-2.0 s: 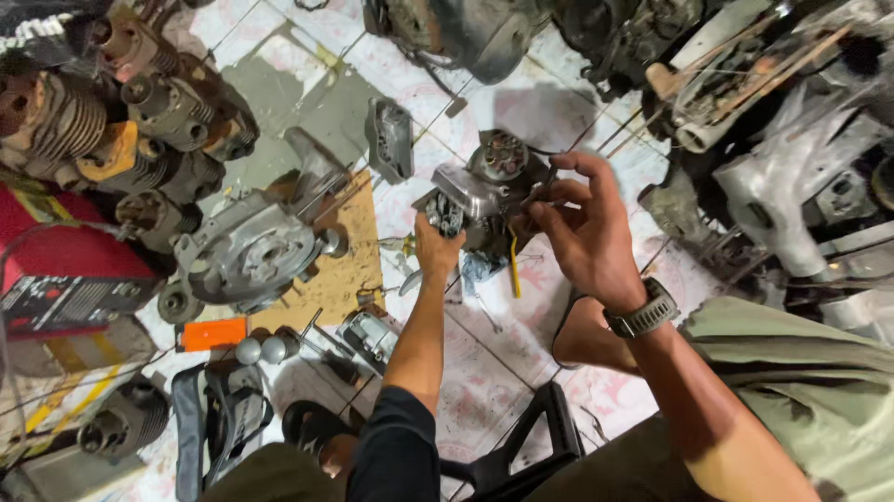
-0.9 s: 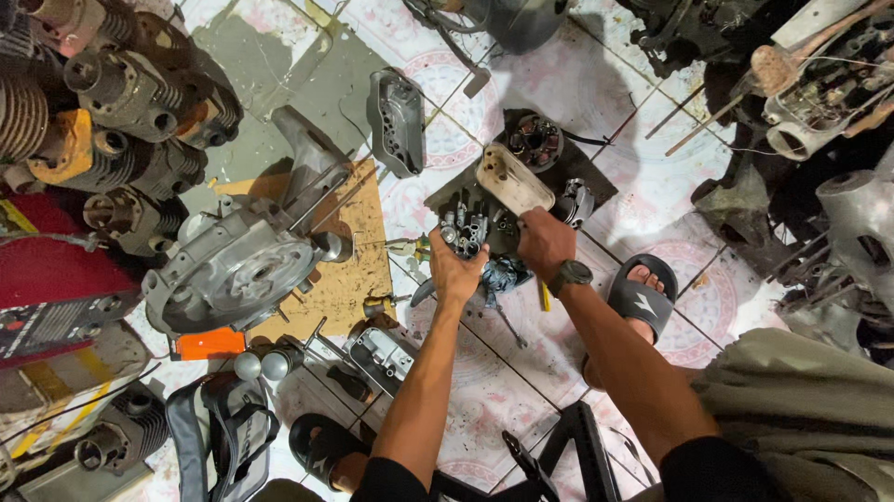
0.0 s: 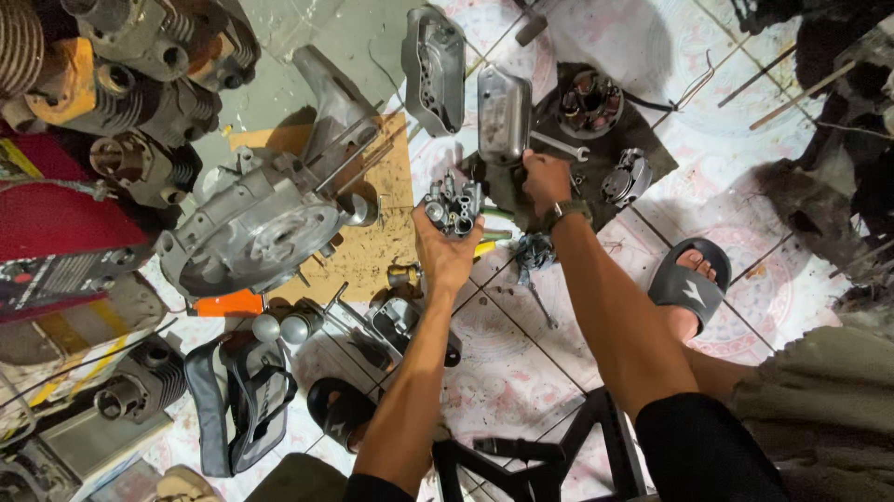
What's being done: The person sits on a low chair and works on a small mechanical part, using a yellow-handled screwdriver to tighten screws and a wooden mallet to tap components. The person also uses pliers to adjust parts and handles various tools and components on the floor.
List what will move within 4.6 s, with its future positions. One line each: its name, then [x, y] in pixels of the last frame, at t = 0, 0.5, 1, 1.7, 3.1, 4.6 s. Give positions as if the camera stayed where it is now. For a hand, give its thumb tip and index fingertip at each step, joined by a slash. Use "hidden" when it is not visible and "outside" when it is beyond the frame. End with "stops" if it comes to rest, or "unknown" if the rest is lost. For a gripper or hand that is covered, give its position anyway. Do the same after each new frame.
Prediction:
metal carburetor body: [454, 205] [445, 222] [429, 311] outside [292, 499] outside
yellow and black screwdriver: [486, 248] [486, 248] [486, 248] [475, 254] [380, 213] outside
left hand: [482, 221]/[432, 201] [478, 244]/[431, 221] [471, 351]/[399, 292] outside/[266, 470] outside/[262, 462] outside
right hand: [528, 150]/[523, 161] [532, 160]/[526, 169] [523, 206]/[509, 209] [471, 282]/[470, 273] [370, 244]/[373, 205] outside

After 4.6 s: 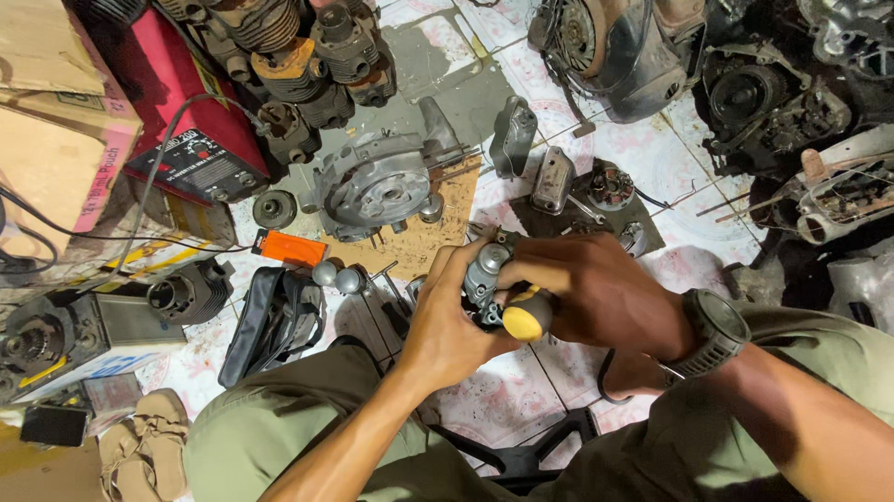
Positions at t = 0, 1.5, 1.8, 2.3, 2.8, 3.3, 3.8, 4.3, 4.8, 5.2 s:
yellow and black screwdriver: [525, 315] [539, 299] [536, 302] [537, 305] [544, 308] [551, 315] [546, 317] [551, 319] [542, 322] [542, 323]
left hand: [524, 338]/[494, 239] [522, 325]/[485, 234] [519, 327]/[484, 232] [520, 325]/[485, 230] [527, 329]/[491, 231] [537, 327]/[492, 228] [539, 327]/[490, 228] [544, 329]/[491, 231] [534, 317]/[490, 234] [529, 319]/[487, 233]
right hand: [532, 306]/[502, 298] [522, 283]/[500, 281] [517, 280]/[500, 278] [512, 290]/[500, 287] [523, 291]/[505, 286] [529, 297]/[512, 297] [521, 294]/[510, 285] [517, 299]/[505, 287] [518, 299]/[516, 285] [510, 293]/[513, 290]

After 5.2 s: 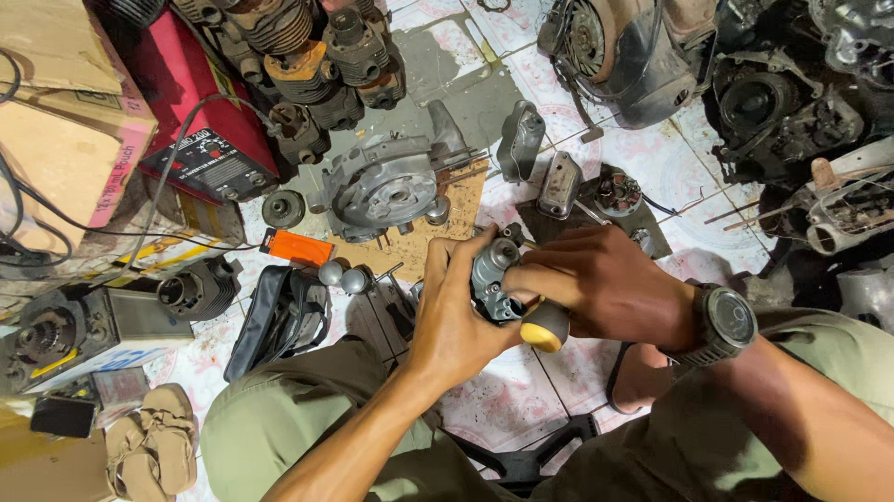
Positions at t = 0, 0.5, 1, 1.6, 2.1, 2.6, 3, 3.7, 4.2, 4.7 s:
yellow and black screwdriver: [543, 323] [551, 324] [542, 325] [539, 322] [541, 321] [551, 318] [537, 327] [590, 213] [558, 232] [559, 230]
left hand: [532, 320]/[492, 234] [539, 323]/[495, 234] [536, 324]/[497, 238] [537, 328]/[497, 242] [538, 337]/[498, 246] [538, 342]/[502, 250] [534, 326]/[499, 243] stops
right hand: [513, 293]/[516, 290] [515, 297]/[520, 296] [523, 288]/[538, 297] [519, 287]/[534, 295] [523, 289]/[532, 296] [529, 299]/[528, 302] [527, 295]/[546, 300] [561, 262]/[539, 193] [541, 277]/[527, 191] [542, 277]/[526, 187]

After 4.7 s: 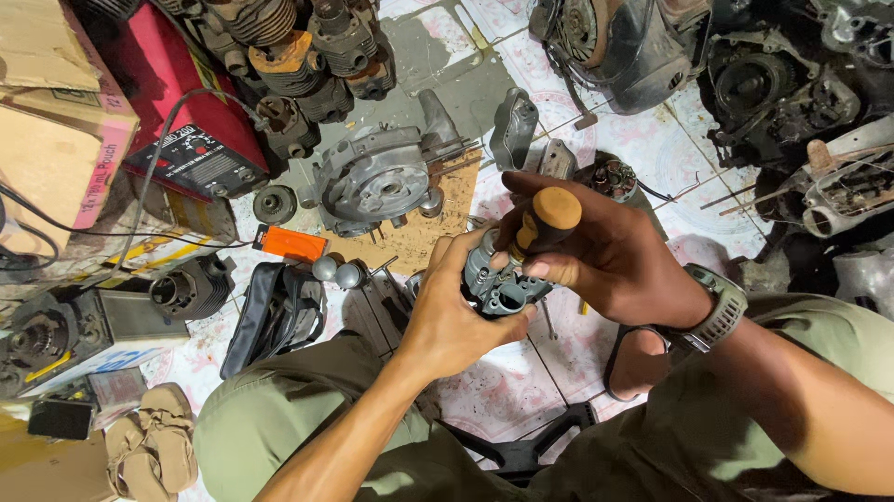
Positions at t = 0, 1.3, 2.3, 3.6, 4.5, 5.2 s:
right hand: [529, 270]/[511, 178] [525, 284]/[568, 206] [556, 250]/[566, 209] [541, 262]/[561, 203] [555, 260]/[560, 211] [554, 280]/[573, 225]

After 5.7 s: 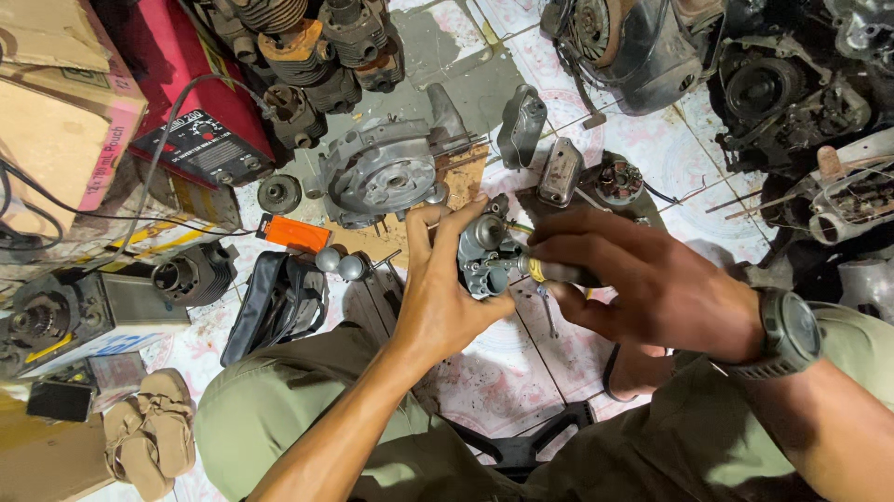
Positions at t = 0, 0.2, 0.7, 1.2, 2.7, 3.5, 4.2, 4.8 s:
metal carburetor body: [487, 255] [489, 255] [486, 255] [486, 256] [473, 274] [448, 283] [470, 297] [481, 294]
yellow and black screwdriver: [556, 272] [552, 276] [542, 284] [548, 286] hidden hidden [526, 334] [526, 334]
small steel wrench: hidden hidden hidden hidden [523, 284] [498, 266] [561, 221] [520, 295]
left hand: [506, 294]/[481, 200] [503, 292]/[485, 201] [503, 292]/[494, 205] [502, 292]/[491, 208] [486, 315]/[469, 229] [455, 324]/[440, 240] [477, 343]/[469, 245] [494, 332]/[486, 248]
right hand: [545, 293]/[539, 252] [543, 300]/[531, 269] [539, 308]/[532, 277] [532, 313]/[531, 269] [522, 326]/[530, 319] [497, 301]/[499, 290] [563, 245]/[553, 188] [530, 314]/[532, 272]

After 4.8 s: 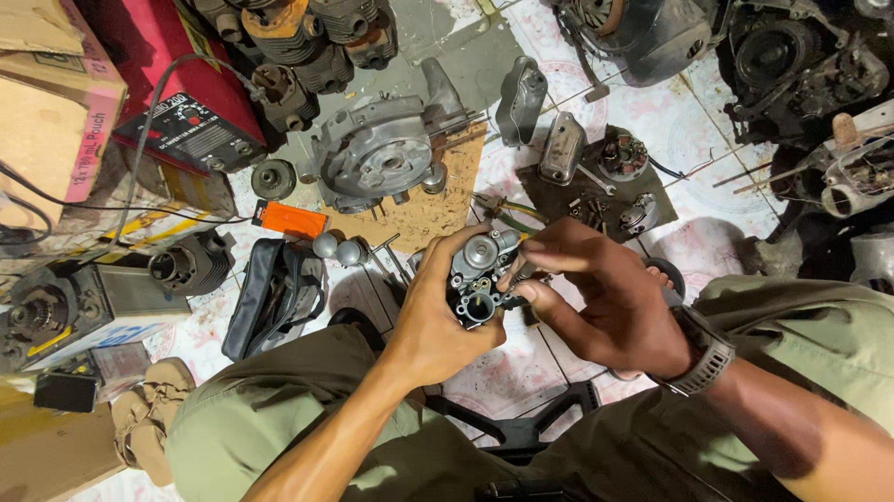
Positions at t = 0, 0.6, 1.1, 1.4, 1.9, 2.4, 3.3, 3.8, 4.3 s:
metal carburetor body: [479, 276] [485, 272] [485, 272] [486, 273] [486, 276] [489, 279] [496, 281] [493, 279] [487, 272]
small steel wrench: [518, 278] [515, 284] [513, 291] [509, 302] [507, 311] [512, 323] [512, 332] [514, 334] [521, 304]
left hand: [493, 316]/[484, 229] [502, 312]/[485, 225] [504, 311]/[485, 228] [500, 312]/[486, 229] [489, 310]/[490, 227] [513, 315]/[492, 227] [504, 312]/[501, 234] [498, 312]/[499, 231] [503, 311]/[491, 224]
right hand: [530, 297]/[531, 254] [528, 302]/[517, 269] [533, 303]/[511, 275] [531, 311]/[509, 289] [536, 332]/[508, 317] [515, 343]/[520, 319] [534, 357]/[508, 332] [527, 351]/[506, 322] [527, 322]/[519, 286]

